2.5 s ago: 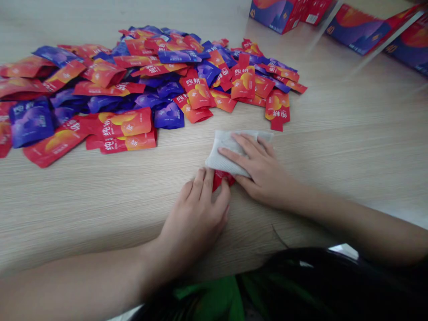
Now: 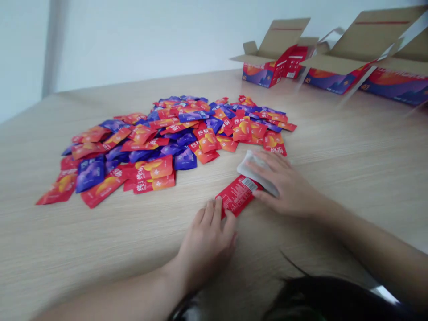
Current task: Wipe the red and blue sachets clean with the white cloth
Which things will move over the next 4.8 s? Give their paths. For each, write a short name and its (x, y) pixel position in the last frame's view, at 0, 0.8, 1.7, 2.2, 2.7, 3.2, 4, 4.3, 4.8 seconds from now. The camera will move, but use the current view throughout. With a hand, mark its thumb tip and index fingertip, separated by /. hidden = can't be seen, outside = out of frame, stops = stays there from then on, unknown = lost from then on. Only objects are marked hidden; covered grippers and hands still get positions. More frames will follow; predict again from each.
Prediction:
white cloth: (259, 171) (266, 181) (266, 181) (266, 181) (262, 176) (274, 165) (231, 194) (225, 195) (249, 180)
red sachet: (237, 195) (236, 125) hidden hidden hidden hidden hidden hidden hidden
blue sachet: (193, 116) (193, 116) (187, 116) (209, 183) (229, 205) (234, 210) (223, 215) (218, 218) (226, 204)
left hand: (230, 231)/(227, 214) (180, 164)/(187, 164) (196, 184)/(200, 192) (179, 173)/(188, 178) (226, 210)/(228, 190) (216, 248)/(223, 218) (227, 250)/(219, 212) (226, 253)/(218, 220) (223, 249)/(219, 219)
right hand: (256, 191)/(246, 165) (241, 121)/(234, 116) (192, 110)/(195, 103) (207, 162)/(197, 170) (257, 196)/(251, 171) (284, 167)/(276, 139) (232, 212)/(221, 191) (227, 214)/(215, 194) (236, 202)/(229, 180)

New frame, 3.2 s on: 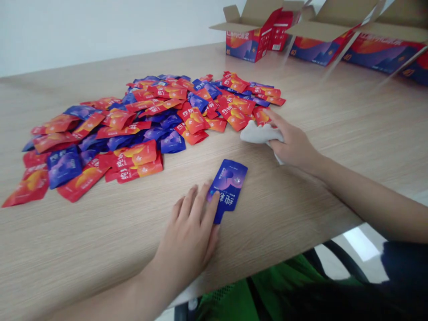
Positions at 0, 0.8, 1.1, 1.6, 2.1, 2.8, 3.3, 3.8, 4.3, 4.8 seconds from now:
white cloth: (263, 137) (222, 169) (217, 171) (239, 153) (219, 168) (234, 151) (220, 169) (241, 145) (263, 142) (267, 140)
blue sachet: (227, 185) (216, 192) (212, 196) (218, 181) (214, 193) (217, 178) (217, 176) (218, 174) (221, 172) (221, 168)
left hand: (213, 221)/(217, 194) (223, 222)/(212, 190) (223, 224)/(212, 197) (220, 221)/(214, 196) stops
right hand: (273, 139)/(264, 111) (226, 188)/(213, 169) (220, 189)/(207, 173) (228, 178)/(220, 157) (223, 189)/(209, 170) (226, 180)/(216, 161) (222, 189)/(207, 170) (234, 168)/(224, 151) (241, 164)/(224, 151) (233, 163)/(228, 166)

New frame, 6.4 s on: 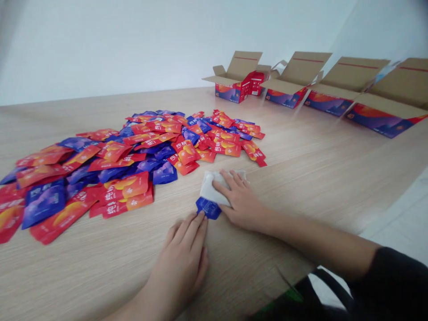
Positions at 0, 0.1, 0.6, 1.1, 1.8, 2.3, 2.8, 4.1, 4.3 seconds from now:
white cloth: (222, 187) (213, 208) (223, 185) (222, 185) (227, 177) (221, 192) (221, 193) (244, 180) (234, 205)
blue sachet: (209, 207) (222, 182) (209, 206) (208, 207) (209, 202) (208, 212) (207, 214) (222, 155) (222, 155)
left hand: (204, 247)/(210, 223) (203, 247)/(209, 226) (204, 248)/(209, 224) (203, 248)/(209, 224) (202, 247)/(209, 225) (201, 246)/(208, 226) (202, 246)/(209, 226) (200, 170)/(204, 168) (208, 193)/(212, 192)
right hand: (218, 211)/(210, 187) (215, 223)/(202, 199) (217, 208)/(211, 185) (219, 205)/(208, 187) (221, 202)/(211, 184) (222, 208)/(206, 194) (223, 209)/(206, 196) (239, 193)/(236, 169) (231, 223)/(221, 191)

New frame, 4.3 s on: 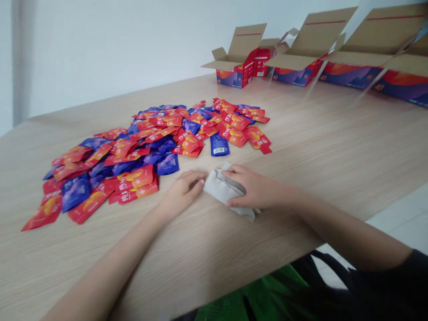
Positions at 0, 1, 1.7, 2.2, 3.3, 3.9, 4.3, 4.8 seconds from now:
white cloth: (227, 191) (227, 193) (243, 178) (228, 199) (221, 185) (217, 139) (224, 197) (220, 183)
left hand: (204, 181)/(210, 180) (216, 195)/(222, 195) (207, 150)/(212, 149) (216, 185)/(218, 174) (212, 182)/(216, 177) (205, 177)/(203, 164) (216, 223)/(222, 219) (207, 191)/(206, 194)
right hand: (226, 208)/(218, 179) (236, 194)/(228, 188) unknown

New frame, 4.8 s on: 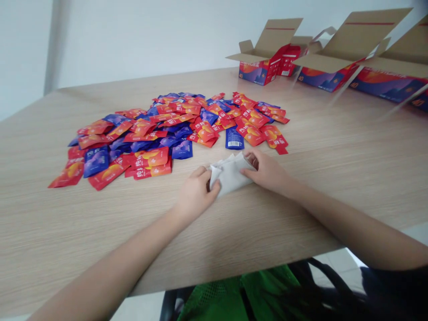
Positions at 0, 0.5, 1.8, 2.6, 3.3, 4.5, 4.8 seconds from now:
white cloth: (231, 175) (225, 170) (259, 150) (265, 136) (239, 168) (231, 179) (234, 172)
red sachet: (150, 159) (151, 158) (228, 175) (232, 177) (222, 184) (230, 162) (217, 186)
left hand: (218, 179)/(216, 183) (158, 175)/(157, 158) (210, 181)/(211, 187) (228, 210)/(226, 189) (224, 219)/(224, 198) (223, 221)/(217, 196) (222, 221)/(217, 195)
right hand: (243, 169)/(242, 159) (231, 182)/(224, 169) (261, 152)/(252, 135) (258, 151)/(251, 132) (224, 183)/(219, 166) stops

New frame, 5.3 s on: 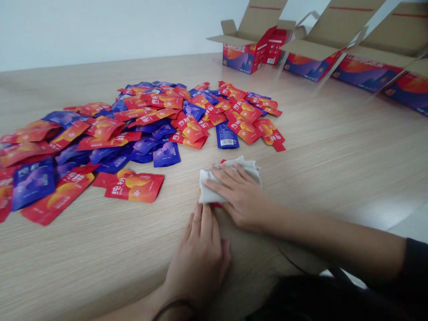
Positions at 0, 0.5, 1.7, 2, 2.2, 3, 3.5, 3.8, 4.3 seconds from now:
white cloth: (227, 181) (225, 181) (228, 181) (228, 183) (248, 157) (253, 153) (254, 157) (259, 161) (259, 161)
red sachet: (215, 203) hidden (216, 206) (220, 192) (222, 183) (225, 189) (230, 199) (228, 202) (227, 203)
left hand: (220, 238)/(214, 208) (219, 238)/(214, 208) (220, 237)/(214, 208) (221, 237)/(215, 210) (214, 219)/(210, 203) (204, 198)/(209, 197) (222, 228)/(219, 208) (224, 230)/(218, 200) (219, 218)/(209, 202)
right hand: (223, 192)/(208, 174) (221, 189)/(207, 174) (223, 189)/(210, 171) (223, 193)/(208, 177) (237, 168)/(228, 154) (254, 161)/(237, 147) (242, 169)/(238, 149) (235, 194)/(236, 198) (238, 198)/(220, 183)

